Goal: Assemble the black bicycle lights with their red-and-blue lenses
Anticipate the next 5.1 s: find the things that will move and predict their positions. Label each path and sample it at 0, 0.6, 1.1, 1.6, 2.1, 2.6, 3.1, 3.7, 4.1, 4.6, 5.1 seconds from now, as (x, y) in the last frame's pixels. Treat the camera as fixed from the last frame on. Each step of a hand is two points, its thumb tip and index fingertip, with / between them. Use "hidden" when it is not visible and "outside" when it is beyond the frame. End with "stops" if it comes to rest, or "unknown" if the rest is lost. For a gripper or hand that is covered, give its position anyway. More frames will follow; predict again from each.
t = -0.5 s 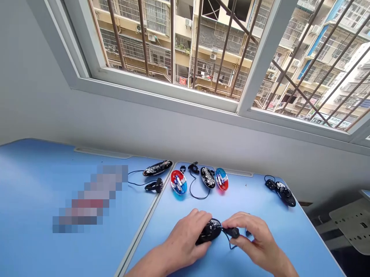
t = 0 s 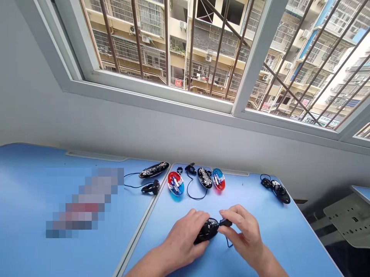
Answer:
right hand: (224, 225)/(220, 211) (226, 236)/(222, 227) (224, 225)/(222, 209) (235, 232)/(222, 222) (224, 234)/(224, 226) (234, 232)/(222, 219) (235, 232)/(226, 224) (220, 230)/(222, 226) (231, 227)/(221, 208) (231, 226)/(225, 218) (228, 227)/(226, 222)

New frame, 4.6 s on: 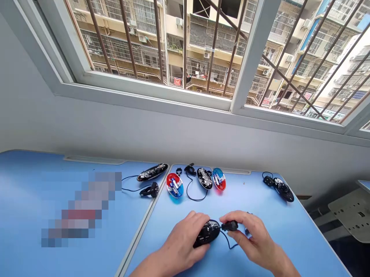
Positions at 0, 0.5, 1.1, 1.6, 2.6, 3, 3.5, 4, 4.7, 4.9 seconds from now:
black bicycle light with wired switch: (205, 234) (207, 234) (206, 234) (207, 235) (206, 234) (207, 235) (206, 234) (202, 239) (205, 261) (207, 260)
small black screwdriver: (228, 226) (228, 227) (224, 225) (229, 231) (227, 233) (229, 241) (228, 237) (228, 231) (221, 228) (228, 223)
left hand: (199, 245)/(211, 231) (201, 244)/(210, 234) (200, 244)/(210, 233) (201, 243)/(211, 232) (200, 243)/(211, 232) (201, 244)/(212, 233) (200, 244)/(211, 233) (198, 266)/(205, 213) outside/(218, 219) outside/(224, 228)
right hand: (232, 230)/(224, 223) (228, 232)/(225, 226) (230, 231)/(221, 216) (234, 235)/(227, 227) (235, 240)/(221, 225) (232, 246)/(222, 236) (228, 243)/(223, 233) (229, 233)/(227, 228) (224, 231)/(221, 222) (231, 225)/(229, 217)

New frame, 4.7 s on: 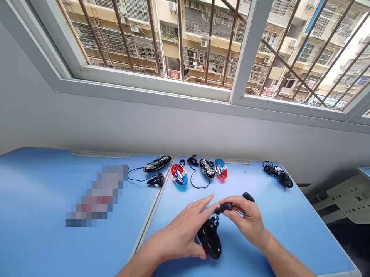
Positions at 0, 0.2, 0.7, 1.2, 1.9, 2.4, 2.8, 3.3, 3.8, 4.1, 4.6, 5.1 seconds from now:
black bicycle light with wired switch: (209, 238) (211, 236) (210, 227) (205, 208) (154, 202) (209, 212) (209, 214) (209, 217) stops
small black screwdriver: (223, 209) (229, 205) (244, 191) (242, 191) (241, 190) (243, 192) (241, 197) (236, 205) (236, 204) (234, 206) stops
left hand: (204, 257)/(220, 203) (208, 255)/(225, 210) (210, 251)/(210, 223) (208, 220)/(203, 208) (159, 206)/(147, 209) (211, 224)/(209, 209) (204, 223)/(210, 210) (203, 228)/(215, 212) (208, 231)/(215, 216) stops
right hand: (226, 212)/(222, 204) (231, 206)/(229, 200) (249, 190)/(248, 186) (247, 189)/(246, 185) (245, 187)/(244, 184) (249, 190)/(248, 186) (247, 197)/(245, 192) (242, 206)/(240, 199) (241, 205)/(238, 198) (239, 207)/(236, 201) stops

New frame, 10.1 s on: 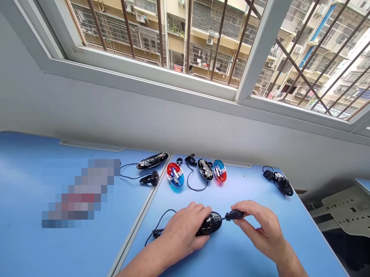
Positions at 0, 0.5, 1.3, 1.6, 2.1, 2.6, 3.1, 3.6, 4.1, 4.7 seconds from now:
small black screwdriver: (232, 215) (230, 215) (234, 219) (232, 219) (232, 226) (234, 218) (232, 220) (232, 219) (229, 220) (227, 220)
right hand: (239, 219)/(234, 210) (242, 221)/(232, 208) (245, 223)/(236, 215) (241, 222)/(233, 211) (236, 233)/(234, 225) (245, 221)/(232, 206) (238, 228)/(230, 213) (228, 221)/(231, 220) (237, 225)/(228, 216) (233, 223)/(225, 212)

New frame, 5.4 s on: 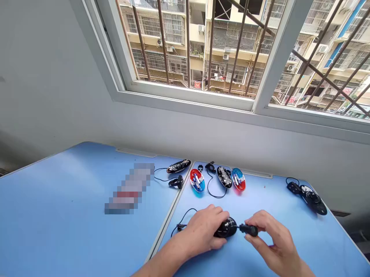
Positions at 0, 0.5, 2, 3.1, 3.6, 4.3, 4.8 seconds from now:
small black screwdriver: (247, 229) (251, 219) (250, 221) (250, 225) (251, 224) (249, 226) (248, 221)
right hand: (251, 233)/(247, 228) (258, 222)/(248, 210) (257, 226)/(251, 214) (258, 230)/(252, 221) (257, 230)/(249, 214) (252, 230)/(250, 226) (260, 228)/(249, 208)

